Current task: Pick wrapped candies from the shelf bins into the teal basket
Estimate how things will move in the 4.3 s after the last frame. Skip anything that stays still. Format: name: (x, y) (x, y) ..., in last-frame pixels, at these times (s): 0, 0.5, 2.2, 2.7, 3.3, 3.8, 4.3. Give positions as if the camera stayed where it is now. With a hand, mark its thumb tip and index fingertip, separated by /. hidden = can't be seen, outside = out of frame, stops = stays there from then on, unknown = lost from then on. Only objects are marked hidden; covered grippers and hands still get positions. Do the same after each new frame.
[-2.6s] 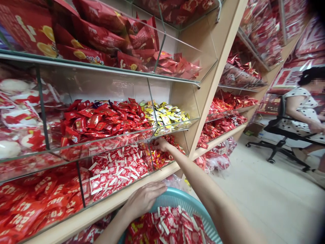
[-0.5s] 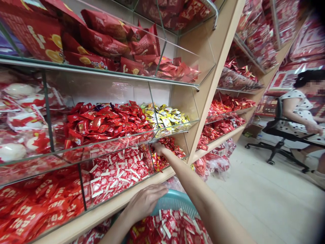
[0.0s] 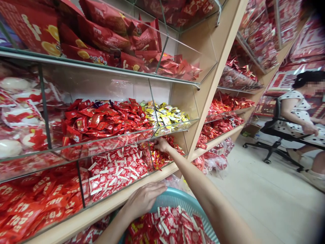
teal plastic basket: (167, 221) (174, 224) (168, 220) (163, 220) (171, 222) (174, 222) (176, 223)
right hand: (155, 147)/(155, 146) (161, 143)/(165, 144) unknown

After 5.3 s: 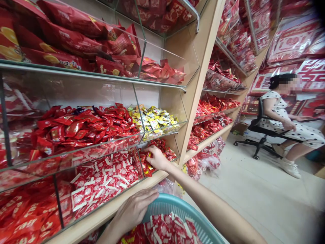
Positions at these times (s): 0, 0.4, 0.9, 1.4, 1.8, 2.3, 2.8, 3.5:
teal plastic basket: (167, 225) (166, 228) (166, 229) (166, 231) (161, 227) stops
right hand: (148, 158)/(143, 152) (145, 162)/(142, 151) (142, 166)/(136, 153) (153, 158)/(151, 145) (148, 147)/(145, 146) (149, 150)/(148, 147) (150, 151)/(149, 150) (145, 144)/(145, 141)

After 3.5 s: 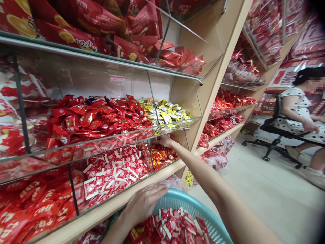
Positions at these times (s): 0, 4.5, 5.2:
left hand: (157, 199)/(171, 191) outside outside
right hand: (153, 138)/(153, 135) outside outside

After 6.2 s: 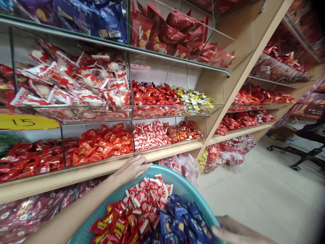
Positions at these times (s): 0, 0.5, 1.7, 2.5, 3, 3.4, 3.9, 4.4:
teal plastic basket: (148, 216) (152, 211) (153, 213) (154, 214) (151, 211) (151, 206) (153, 209) (152, 213)
red and white wrapped candy: hidden hidden (141, 144) (160, 175) (158, 180) stops

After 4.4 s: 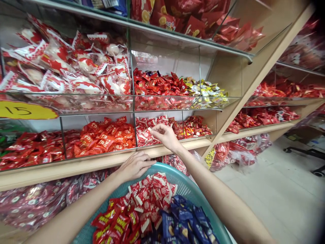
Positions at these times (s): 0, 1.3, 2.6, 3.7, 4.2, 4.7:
teal plastic basket: (152, 211) (152, 203) (156, 197) stops
left hand: (150, 167)/(158, 163) (147, 158)/(153, 158) stops
right hand: (150, 133)/(152, 133) (140, 123)/(140, 121) (140, 129)/(141, 126) (151, 125)/(154, 123) (151, 130)/(154, 128) (156, 129)/(155, 126)

